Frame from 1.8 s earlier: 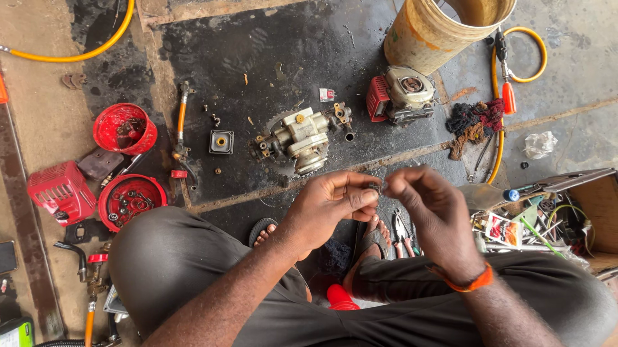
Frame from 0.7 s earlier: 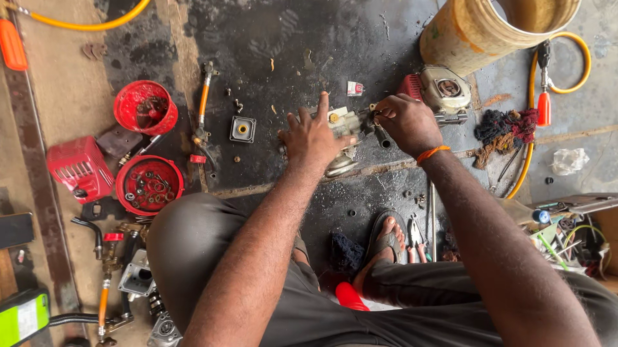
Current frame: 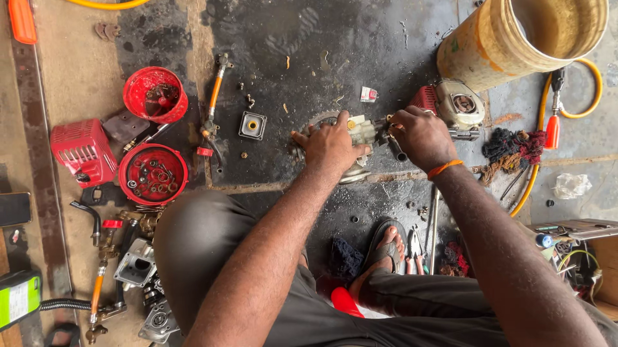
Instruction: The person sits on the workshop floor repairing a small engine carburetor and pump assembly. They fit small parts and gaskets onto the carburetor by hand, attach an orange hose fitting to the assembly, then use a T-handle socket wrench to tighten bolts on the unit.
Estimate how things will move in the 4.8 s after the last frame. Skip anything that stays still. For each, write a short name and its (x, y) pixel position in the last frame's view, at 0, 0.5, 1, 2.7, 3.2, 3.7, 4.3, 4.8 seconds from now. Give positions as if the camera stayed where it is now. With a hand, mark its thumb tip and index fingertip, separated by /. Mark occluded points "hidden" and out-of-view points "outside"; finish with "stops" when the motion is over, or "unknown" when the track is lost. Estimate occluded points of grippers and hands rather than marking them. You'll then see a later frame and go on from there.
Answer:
orange hose fitting with red knob: (212, 104) (212, 104) (212, 104) (212, 104) (212, 104) (193, 108) (171, 115) (294, 131)
dark blue rag: (346, 258) (346, 258) (346, 258) (346, 258) (346, 258) (346, 264) (347, 278) (344, 336)
left hand: (370, 152)/(342, 112) (380, 152)/(353, 109) (395, 166)/(369, 113) outside (170, 254)/(165, 236) (169, 124)/(151, 124) (145, 162)/(147, 159) outside
right hand: (392, 132)/(396, 125) (407, 118)/(397, 115) (435, 125)/(421, 129) outside (492, 304)/(490, 286) (324, 261)/(325, 254) (344, 269)/(335, 264) outside

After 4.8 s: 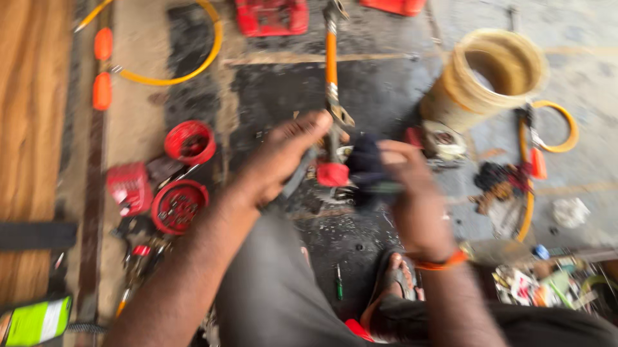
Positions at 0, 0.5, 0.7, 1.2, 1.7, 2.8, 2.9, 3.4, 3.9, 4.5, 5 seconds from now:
orange hose fitting with red knob: (332, 82) (388, 153) (375, 151) (358, 148) (328, 142) (321, 145) (321, 145) (299, 132) stops
dark blue rag: (369, 172) (354, 233) (386, 221) (396, 214) (323, 277) stops
left hand: (323, 122)/(340, 132) (364, 201)/(366, 180) (357, 201)/(359, 182) (326, 186)/(325, 154) (290, 169)/(296, 146) (293, 152)/(290, 132) (292, 153)/(285, 135) (289, 158)/(279, 133) (311, 102)/(300, 73) (319, 88)/(310, 62) (313, 83)/(306, 58)
right hand: (387, 171)/(380, 154) (354, 207)/(363, 205) (401, 196)/(401, 191) (393, 197)/(386, 196) (385, 203)/(383, 204) (363, 135)/(363, 119) (361, 134)/(361, 119) (393, 145)/(391, 136) (398, 208)/(404, 204) (400, 189)/(410, 187) (416, 176)/(415, 172)

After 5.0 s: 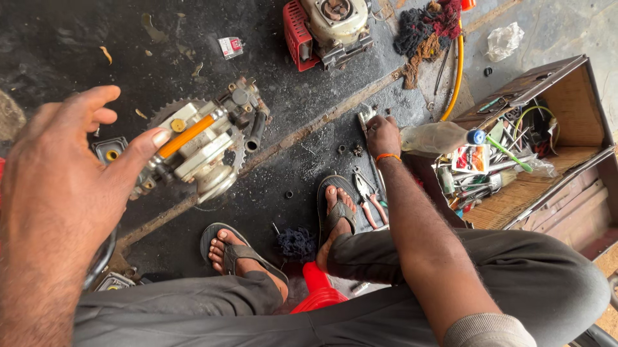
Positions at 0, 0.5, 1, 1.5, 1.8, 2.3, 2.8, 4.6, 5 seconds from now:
left hand: (156, 143)/(106, 97) (137, 105)/(82, 55) (129, 87)/(76, 43) (111, 89)/(141, 82) (123, 165)/(187, 178) outside/(25, 202) outside outside outside
right hand: (369, 126)/(366, 120) (386, 97)/(386, 90) (368, 84)/(370, 78) (339, 76)/(334, 68) (153, 265)/(122, 249) (200, 151)/(206, 140) (186, 144)/(191, 132) (209, 224)/(220, 221) (127, 250)/(144, 233)

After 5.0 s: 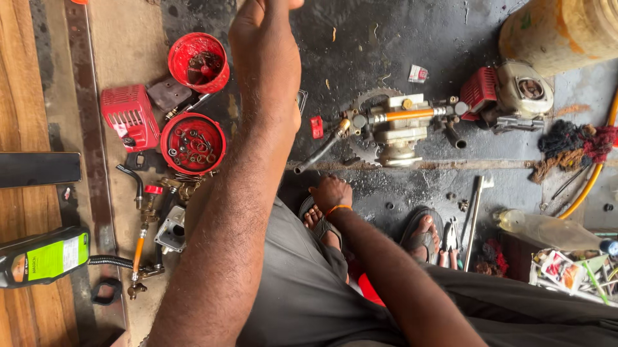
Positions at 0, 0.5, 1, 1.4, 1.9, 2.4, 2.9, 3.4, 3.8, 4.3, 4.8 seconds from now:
orange hose fitting with red knob: (396, 116) (396, 116) (396, 116) (421, 110) (414, 111) (415, 110) (413, 110) (412, 110) (412, 110) (410, 110) (406, 109)
small metal bolt: hidden hidden (467, 87) (450, 96) (444, 99) (444, 98) hidden hidden hidden hidden hidden
left hand: outside/(300, 6) outside (426, 3)/(400, 26) (412, 97)/(400, 90) (382, 115)/(381, 113) (382, 111)/(380, 104) (380, 115)/(376, 104) (382, 111)/(379, 102) (379, 115)/(376, 103) (377, 113)/(375, 105) (373, 110)/(371, 100)
right hand: (308, 187)/(322, 182) (318, 203)/(320, 197) (471, 92)/(469, 83) (457, 95)/(455, 91) (450, 96)/(451, 93) (451, 96)/(453, 92) (442, 90)/(455, 94) (446, 95)/(459, 93) (445, 83)/(457, 96) (436, 86)/(455, 94) (430, 93)/(447, 96)

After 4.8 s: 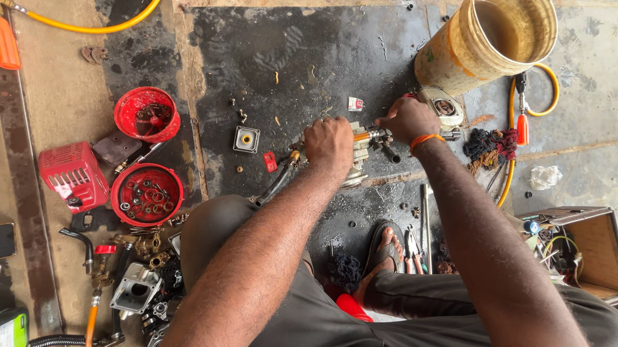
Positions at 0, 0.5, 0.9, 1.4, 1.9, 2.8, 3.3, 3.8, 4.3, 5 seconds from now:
orange hose fitting with red knob: (359, 137) (360, 132) (359, 133) (357, 136) (348, 152) (371, 173) stops
left hand: (333, 142)/(329, 134) (334, 138)/(330, 131) (334, 136)/(330, 134) (330, 137)/(327, 138) (320, 144)/(297, 145) (352, 201)/(361, 182) (377, 204)/(385, 195) (345, 187)/(347, 186) (341, 190)/(345, 188) (341, 190)/(343, 188)
right hand: (376, 122)/(390, 123) (379, 114)/(392, 113) (378, 111)/(389, 114) (379, 121)/(388, 118) (408, 174)/(396, 181) (409, 216)/(405, 201) (393, 225)/(393, 208) (380, 197)/(376, 191) (367, 193)/(367, 188) (366, 190)/(363, 189)

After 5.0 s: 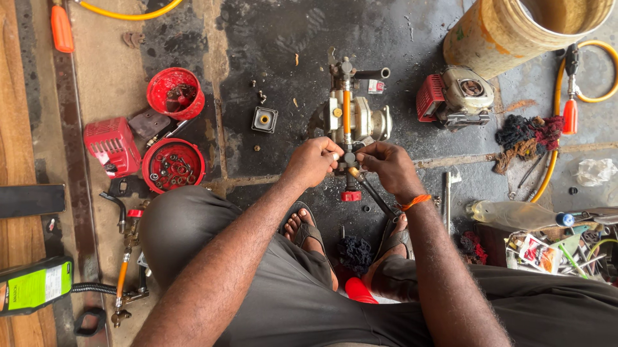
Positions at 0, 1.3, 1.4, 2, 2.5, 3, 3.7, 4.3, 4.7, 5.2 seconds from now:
steel T-handle socket wrench: (447, 205) (447, 205) (447, 205) (447, 205) (447, 205) (447, 205) (447, 205) (447, 205) (600, 256) outside
left hand: (335, 155)/(339, 155) (335, 158)/(334, 156) (334, 155)/(334, 155) (331, 154)/(334, 154) (333, 158)/(333, 156) (325, 163)/(324, 155) (296, 154)/(299, 140) (322, 185)/(322, 172) (219, 208)/(249, 195) (176, 61)/(180, 43)
right hand: (360, 156)/(358, 156) (355, 155)/(364, 159) (355, 154)/(363, 161) (355, 154)/(363, 157) (354, 156)/(361, 156) (392, 149)/(391, 147) (463, 282)/(455, 258) (435, 267)/(438, 262) (564, 269)/(539, 259) outside

